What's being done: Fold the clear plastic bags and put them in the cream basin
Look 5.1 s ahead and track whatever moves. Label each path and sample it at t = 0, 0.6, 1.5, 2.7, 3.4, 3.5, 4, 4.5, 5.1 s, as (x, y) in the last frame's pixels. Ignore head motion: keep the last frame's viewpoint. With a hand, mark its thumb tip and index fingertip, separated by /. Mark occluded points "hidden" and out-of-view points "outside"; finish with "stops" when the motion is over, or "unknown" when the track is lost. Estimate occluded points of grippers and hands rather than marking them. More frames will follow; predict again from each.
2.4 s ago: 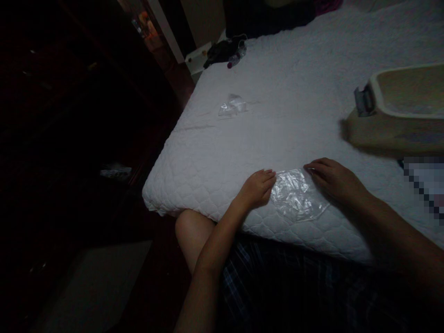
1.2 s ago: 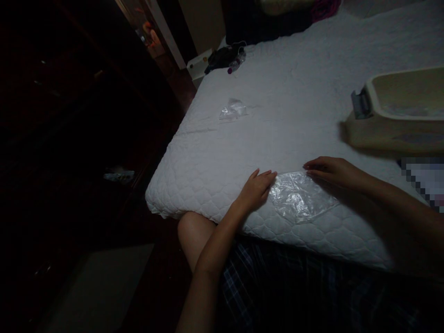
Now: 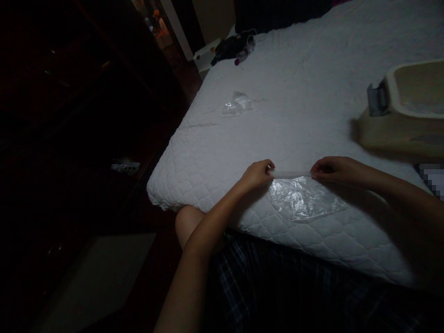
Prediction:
clear plastic bag: (302, 197) (303, 200) (302, 209) (301, 194) (300, 192) (300, 192) (304, 192) (302, 190) (299, 192)
left hand: (269, 176)/(274, 171) (275, 186)/(278, 187) (275, 208)/(281, 203) (268, 185)/(278, 177) (267, 181)/(274, 173) (268, 183)/(274, 178) (275, 197)/(274, 199) (274, 200)/(277, 197) (282, 214)/(284, 194)
right hand: (311, 174)/(314, 175) (327, 186)/(319, 187) (325, 201)/(316, 205) (324, 178)/(323, 176) (321, 175)/(323, 176) (322, 175)/(324, 176) (337, 180)/(323, 174) (293, 214)/(283, 189) (305, 204)/(296, 181)

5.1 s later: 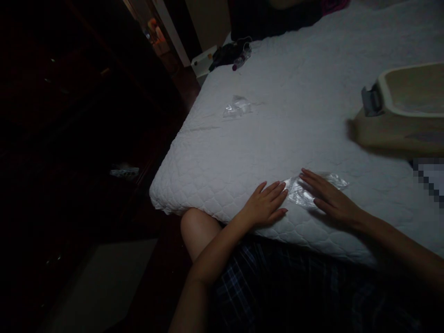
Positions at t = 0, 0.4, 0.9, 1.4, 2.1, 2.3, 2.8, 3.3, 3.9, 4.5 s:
clear plastic bag: (303, 191) (307, 190) (309, 192) (300, 195) (302, 195) (292, 193) (294, 194) (294, 195) (298, 196) (289, 196)
left hand: (287, 212)/(288, 193) (292, 213)/(291, 192) (292, 213)/(295, 194) (294, 215)/(295, 196) (283, 203)/(286, 193) (277, 199)/(278, 192) (276, 202)/(279, 192) (276, 200)/(277, 191) (276, 199)/(277, 192) (272, 187)/(265, 168)
right hand: (309, 201)/(300, 179) (323, 193)/(319, 174) (336, 183)/(342, 167) (299, 207)/(293, 184) (316, 203)/(317, 179) (305, 202)/(307, 179) (312, 205)/(310, 186) (315, 203)/(310, 186) (310, 187)/(309, 179) (296, 189)/(297, 188)

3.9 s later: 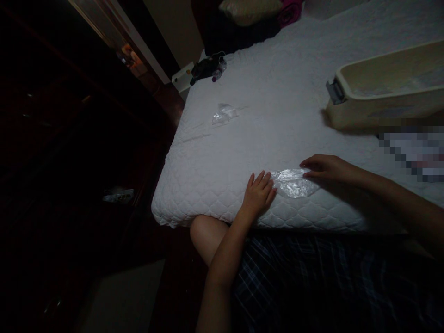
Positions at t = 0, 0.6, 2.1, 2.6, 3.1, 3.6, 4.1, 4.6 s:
clear plastic bag: (294, 183) (286, 185) (283, 187) (284, 188) (278, 190) stops
left hand: (275, 190)/(275, 183) (270, 180)/(260, 164) (264, 182)/(262, 179) (261, 186)/(265, 186) (262, 187)/(267, 188) (263, 192)/(270, 185) (262, 191)/(269, 187) (274, 200)/(273, 185)
right hand: (303, 173)/(300, 167) (291, 176)/(292, 176) (297, 176)/(300, 178) (302, 174)/(302, 176) (284, 199)/(276, 175) (275, 212)/(269, 185) (281, 210)/(273, 184) (281, 209)/(274, 184)

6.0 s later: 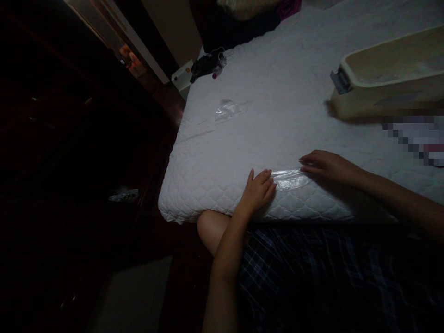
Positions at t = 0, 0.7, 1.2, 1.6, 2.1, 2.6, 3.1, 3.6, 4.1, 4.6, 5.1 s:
left hand: (275, 186)/(275, 182) (274, 180)/(269, 167) (272, 180)/(270, 169) (274, 182)/(271, 176) (269, 179)/(268, 176) (269, 180)/(269, 177) (269, 182)/(273, 181) (273, 187)/(278, 184) (274, 192)/(278, 189) (283, 210)/(280, 187) (284, 209)/(281, 187)
right hand: (301, 169)/(300, 165) (298, 174)/(301, 176) (294, 177)/(295, 172) (295, 177)/(297, 175) (293, 178)/(294, 175) (292, 178)/(293, 175) (298, 175)/(298, 176) (303, 173)/(301, 175) (320, 183)/(304, 184) (319, 188)/(305, 179) (301, 186)/(293, 172)

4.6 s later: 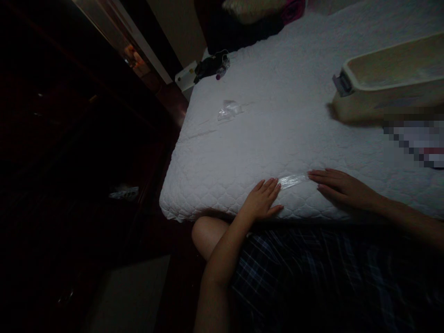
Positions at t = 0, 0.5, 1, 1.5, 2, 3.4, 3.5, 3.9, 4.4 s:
clear plastic bag: (293, 180) (291, 180) (296, 176) (290, 180) (290, 180) (299, 173) (298, 173) (295, 176) (295, 183)
left hand: (283, 209)/(281, 187) (285, 208)/(282, 186) (284, 206)/(282, 184) (285, 206)/(283, 185) (285, 205)/(283, 185) (285, 205)/(281, 184) (284, 205)/(281, 184) (285, 204)/(284, 185) (276, 192)/(286, 186)
right hand: (319, 188)/(306, 179) (302, 185)/(294, 172) (283, 198)/(276, 178) (299, 196)/(290, 176) (299, 195)/(293, 175) (326, 178)/(322, 162) (318, 185)/(308, 174) (302, 188)/(292, 182) (305, 181)/(296, 185)

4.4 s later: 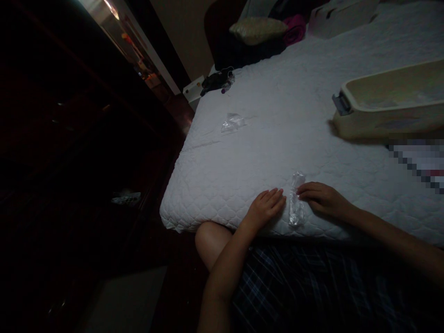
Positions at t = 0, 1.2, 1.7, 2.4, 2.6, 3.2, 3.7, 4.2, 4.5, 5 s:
clear plastic bag: (296, 199) (294, 199) (295, 198) (291, 186) (291, 184) (289, 183) (289, 183) (289, 183) (291, 183) (293, 185)
left hand: (277, 207)/(287, 201) (285, 204)/(290, 198) (289, 202)/(289, 197) (290, 198)/(289, 196) (290, 194)/(289, 196) (289, 192)/(289, 197) (290, 194)/(288, 196) (292, 194)/(287, 193) (295, 197)/(296, 195) (295, 198)/(297, 195)
right hand: (307, 197)/(298, 201) (305, 202)/(293, 198) (304, 202)/(294, 195) (298, 194)/(297, 196) (295, 191)/(297, 196) (295, 190)/(301, 190) (295, 190)/(290, 184) (296, 189)/(288, 185) (296, 190)/(290, 185) (300, 193)/(290, 183)

